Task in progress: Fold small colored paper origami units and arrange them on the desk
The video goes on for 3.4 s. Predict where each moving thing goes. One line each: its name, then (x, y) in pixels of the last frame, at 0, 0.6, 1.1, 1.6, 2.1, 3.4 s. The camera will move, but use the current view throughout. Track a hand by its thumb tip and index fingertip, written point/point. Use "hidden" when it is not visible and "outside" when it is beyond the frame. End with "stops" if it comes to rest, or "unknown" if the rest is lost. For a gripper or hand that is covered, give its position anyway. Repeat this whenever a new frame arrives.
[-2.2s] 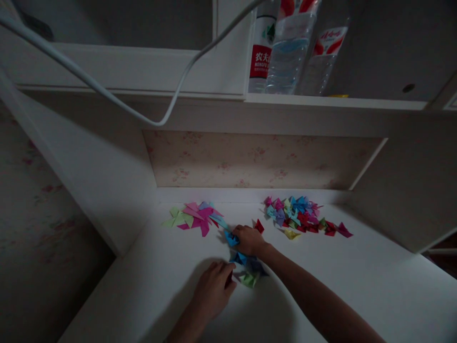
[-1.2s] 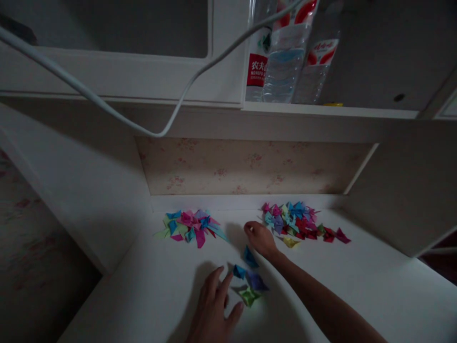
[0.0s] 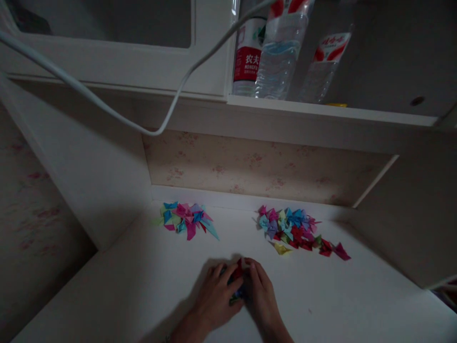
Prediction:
small bunch of blue, green, purple and red origami: (239, 282) (237, 262) (239, 258) (235, 254) (234, 255) (177, 211)
left hand: (244, 303)/(245, 282) (240, 274)/(246, 259) (242, 269)/(250, 258) (240, 265)/(243, 253) (240, 264)/(243, 254) (197, 224)/(198, 225)
right hand: (253, 265)/(245, 262) (257, 262)/(247, 265) (264, 258)/(255, 263) (262, 257)/(253, 262) (260, 257)/(252, 263) (255, 258)/(248, 266)

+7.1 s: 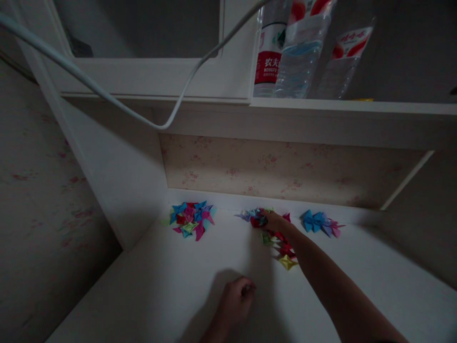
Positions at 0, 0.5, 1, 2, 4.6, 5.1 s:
handful of multicolored origami: hidden (252, 216) (205, 210) (201, 218) hidden hidden
bunch of red and yellow origami: (286, 250) (286, 250) (286, 250) (246, 239) hidden hidden
bunch of blue and pink origami: (319, 223) (319, 223) (319, 223) (319, 223) hidden (203, 218)
left hand: (253, 289)/(258, 290) (254, 292)/(259, 293) (253, 293)/(258, 294) (255, 289)/(260, 278) (214, 268)/(215, 259) (214, 269)/(215, 260)

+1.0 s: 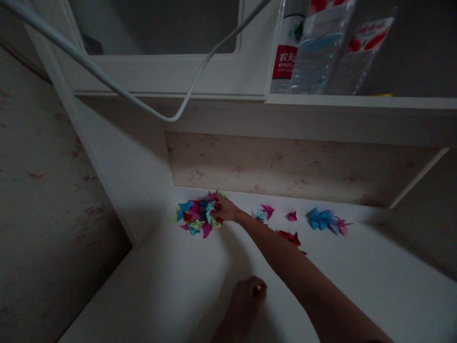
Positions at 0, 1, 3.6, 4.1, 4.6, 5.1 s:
bunch of red and yellow origami: (290, 239) (257, 237) hidden hidden hidden hidden
bunch of blue and pink origami: (327, 221) (327, 221) hidden (210, 216) stops
left hand: (264, 290)/(269, 291) (266, 286)/(271, 275) (224, 265)/(225, 256) (224, 266)/(224, 257) (224, 274)/(226, 264) (223, 274)/(225, 265)
right hand: (214, 217)/(213, 197) (260, 222)/(248, 222) unknown

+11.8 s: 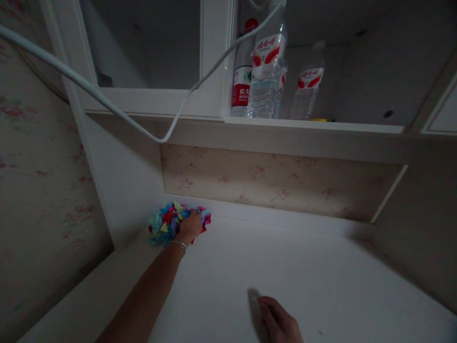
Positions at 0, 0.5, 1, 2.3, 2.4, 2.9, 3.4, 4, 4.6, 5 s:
lavender origami piece: (204, 216) (203, 217) (215, 250) (253, 309) (255, 308) (254, 309) (251, 305) (256, 309) stops

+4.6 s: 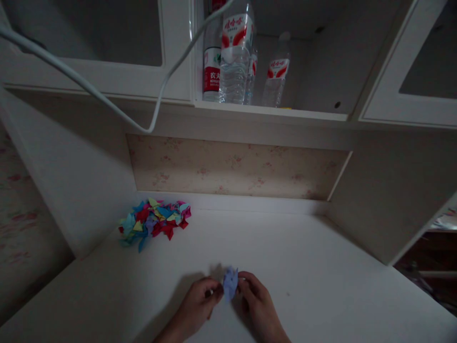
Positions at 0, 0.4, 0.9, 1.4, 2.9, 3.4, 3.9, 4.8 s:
lavender origami piece: (230, 283) (232, 284) (239, 279) (241, 274) (244, 219) (243, 217) stops
left hand: (226, 286)/(225, 298) (226, 284)/(225, 297) (222, 278)/(221, 288) (223, 279)/(222, 289) (221, 288)/(226, 296) (223, 290)/(227, 293) stops
right hand: (240, 278)/(234, 278) (238, 282)/(235, 292) (243, 277)/(245, 285) (248, 271)/(245, 281) (248, 213)/(247, 216) (248, 214)/(246, 214) (248, 213)/(247, 212) (252, 216)/(254, 215)

